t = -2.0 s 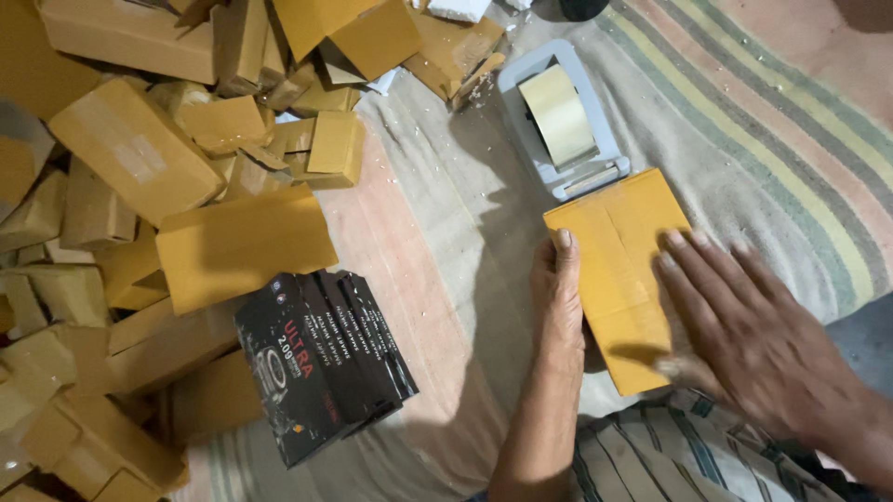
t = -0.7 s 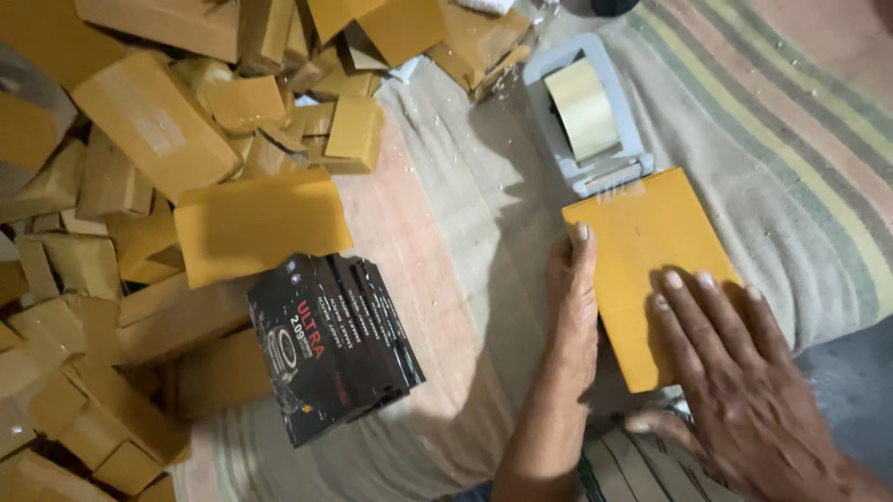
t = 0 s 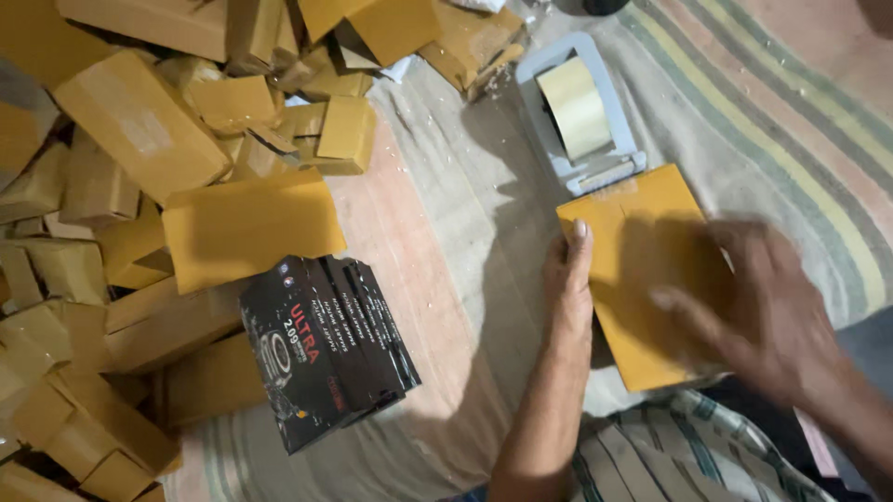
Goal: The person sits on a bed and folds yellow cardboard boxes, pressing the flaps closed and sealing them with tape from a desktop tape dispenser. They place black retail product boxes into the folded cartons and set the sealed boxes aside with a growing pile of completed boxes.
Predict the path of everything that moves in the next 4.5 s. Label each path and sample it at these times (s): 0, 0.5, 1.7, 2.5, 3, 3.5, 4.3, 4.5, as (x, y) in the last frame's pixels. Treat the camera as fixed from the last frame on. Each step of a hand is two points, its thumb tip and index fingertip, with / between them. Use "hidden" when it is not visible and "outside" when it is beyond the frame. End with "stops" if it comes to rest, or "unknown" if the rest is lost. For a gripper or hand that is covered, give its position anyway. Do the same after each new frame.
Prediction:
yellow cardboard box: (653, 276) (667, 292) (662, 295) (684, 345) (679, 352) (684, 339) (672, 327) (666, 341)
left hand: (579, 228)/(592, 231) (589, 229)/(585, 220) (602, 205)/(592, 216) (622, 192)/(629, 207) (616, 208)/(626, 217) (642, 239)/(654, 236) (648, 291)/(650, 268) (642, 307)/(643, 285)
right hand: (654, 302)/(693, 226) (633, 198)/(661, 196) (640, 210)/(657, 193) (640, 233)/(665, 235) (635, 242)/(649, 246) (647, 319)/(680, 220) (637, 347)/(691, 242) (654, 339)/(689, 260)

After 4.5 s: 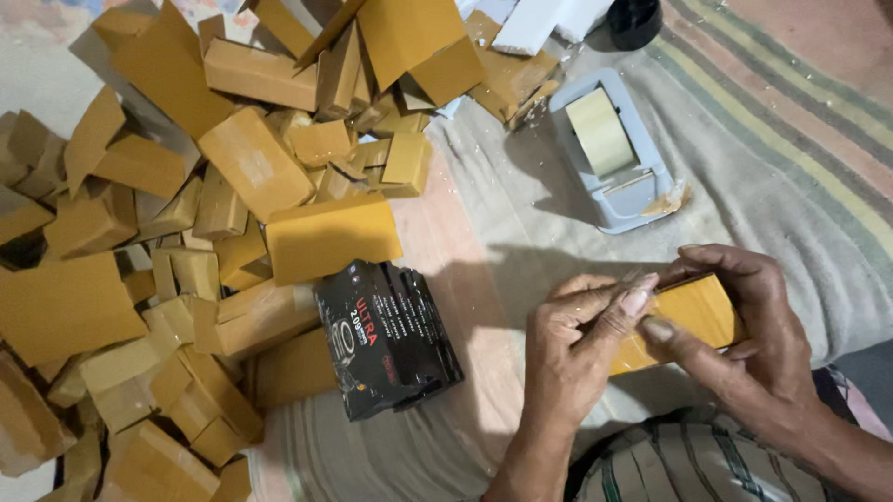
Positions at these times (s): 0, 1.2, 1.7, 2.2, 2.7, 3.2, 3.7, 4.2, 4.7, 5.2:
yellow cardboard box: (670, 329) (679, 350) (691, 364) (672, 363) (667, 373) (655, 378) (588, 315) (587, 306) (586, 335) (583, 332)
left hand: (639, 295)/(646, 279) (671, 338)/(682, 328) (654, 353)/(646, 315) (720, 497)/(660, 395) outside/(657, 408) (643, 463)/(636, 391) (490, 361)/(470, 330) (511, 310)/(497, 294) (576, 248)/(565, 218) (585, 296)/(515, 260)
right hand: (663, 330)/(694, 259) (680, 438)/(778, 283) (698, 475)/(713, 390) (701, 452)/(713, 370) (710, 463)/(727, 423) (705, 463)/(675, 406) (660, 345)/(628, 299) (614, 331)/(593, 278) (628, 431)/(645, 324) (622, 429)/(631, 316)

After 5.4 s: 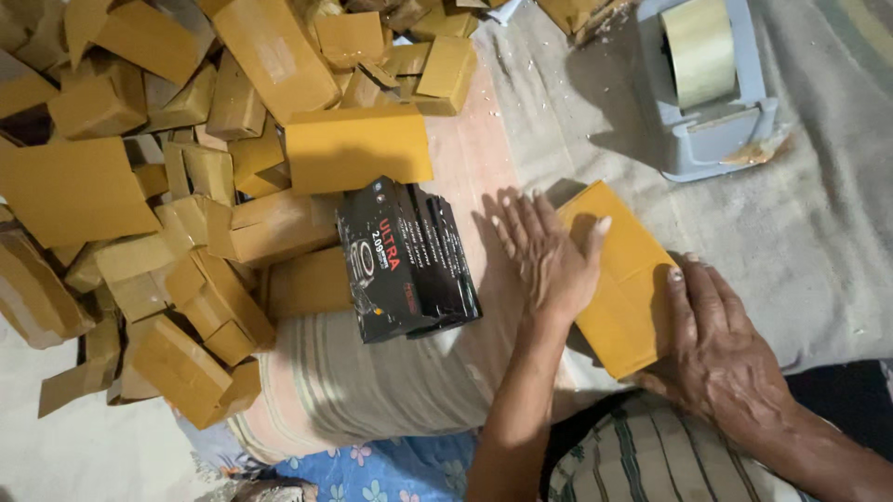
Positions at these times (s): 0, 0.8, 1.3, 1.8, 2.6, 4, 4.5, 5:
yellow cardboard box: (618, 279) (600, 245) (598, 251) (609, 254) (660, 275) (705, 318) stops
strip of clear tape: hidden hidden hidden hidden hidden (714, 111) (737, 167) (728, 179)
left hand: (605, 219)/(539, 189) (590, 154)/(577, 122) (574, 161)/(567, 150) (580, 166)/(573, 163) (619, 210)/(587, 190) (687, 57)/(680, 91) (683, 198)/(673, 206) (672, 177)/(672, 191)
right hand: (640, 381)/(681, 272) (562, 313)/(584, 221) (578, 339)/(602, 240) (645, 287)/(652, 201) (718, 339)/(734, 273) (740, 101)/(779, 51) (767, 161)/(796, 131) (769, 165)/(794, 137)

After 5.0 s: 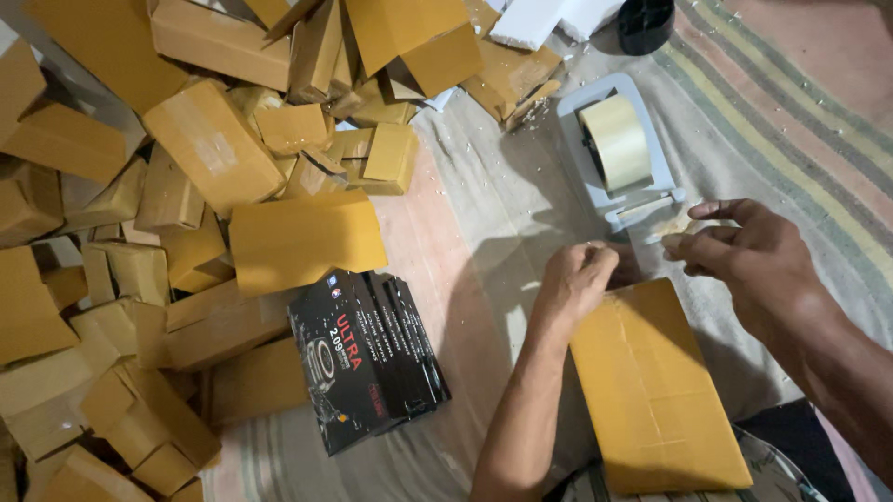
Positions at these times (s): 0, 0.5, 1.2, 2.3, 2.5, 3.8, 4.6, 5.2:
yellow cardboard box: (653, 386) (653, 386) (653, 386) (657, 396) (655, 393) (633, 354) (632, 346) (627, 349)
strip of clear tape: (652, 251) (649, 256) (683, 244) (632, 308) (625, 303) (609, 288) (619, 299) (611, 307)
left hand: (605, 251)/(607, 261) (647, 225)/(642, 243) (668, 254)/(672, 237) (608, 324)/(597, 295) (612, 330)/(598, 298) (604, 324)/(569, 299) (621, 344)/(584, 316) (605, 337)/(576, 336)
right hand: (682, 241)/(697, 214) (672, 257)/(682, 233) (721, 260)/(718, 227) (670, 318)/(670, 314) (666, 318)/(674, 310) (635, 324)/(649, 268) (624, 336)/(651, 293) (626, 324)/(656, 310)

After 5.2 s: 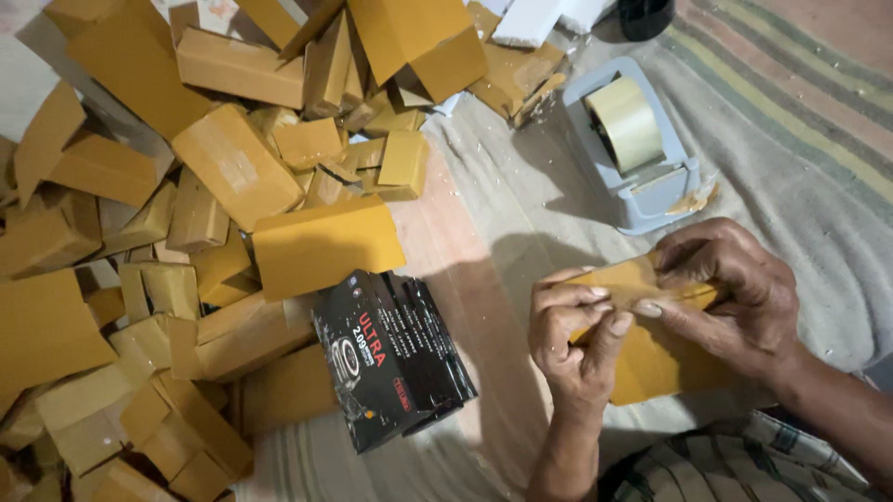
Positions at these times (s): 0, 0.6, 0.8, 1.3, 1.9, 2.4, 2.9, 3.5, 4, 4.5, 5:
yellow cardboard box: (652, 328) (658, 337) (663, 355) (671, 373) (639, 364) (604, 324) (580, 331) (592, 312) (587, 314) (579, 321) (589, 310)
strip of clear tape: (631, 283) (647, 310) (641, 332) (659, 348) hidden hidden hidden hidden hidden hidden hidden
left hand: (627, 312)/(597, 315) (608, 336)/(569, 304) (605, 349)/(572, 319) (613, 363)/(599, 326) (730, 403)/(687, 291) (497, 295)/(484, 294) (505, 310)/(482, 308) (533, 296)/(493, 277) (559, 315)/(520, 290) (586, 265)/(573, 262) (532, 273)/(531, 278)
right hand: (648, 301)/(678, 283) (638, 320)/(672, 242) (665, 325)/(667, 256) (717, 313)/(711, 272) (686, 332)/(662, 300) (557, 322)/(562, 268) (603, 314)/(603, 250) (610, 297)/(620, 242) (612, 305)/(614, 250) (625, 301)/(619, 247) (549, 285)/(559, 279)

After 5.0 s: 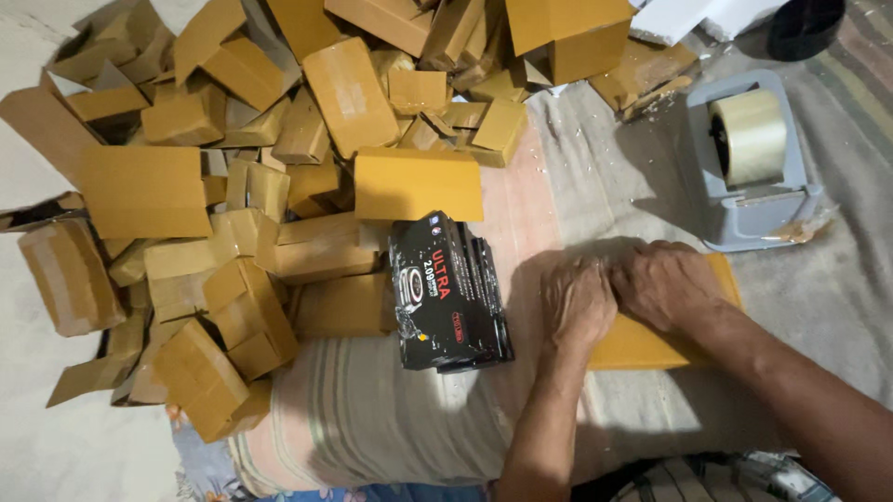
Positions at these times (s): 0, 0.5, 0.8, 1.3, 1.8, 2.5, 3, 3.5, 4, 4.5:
yellow cardboard box: (653, 312) (660, 317) (661, 315) (653, 320) (666, 316) (679, 315) (677, 313) (676, 315) (696, 315) (688, 316)
left hand: (601, 266)/(597, 271) (605, 266)/(601, 276) (605, 266)/(600, 280) (605, 267)/(592, 280) (644, 302)/(597, 276) (624, 294)/(600, 280) (625, 282)/(606, 277) (621, 265)/(613, 258) (660, 314)/(635, 271) (694, 401)/(651, 307)
right hand: (616, 281)/(627, 278) (623, 285)/(632, 276) (622, 281)/(633, 273) (643, 278)/(656, 270) (665, 284)/(722, 259) (717, 277)/(731, 252) (693, 271)/(707, 253) (646, 275)/(667, 273) (681, 315)/(682, 261) (676, 401)/(670, 303)

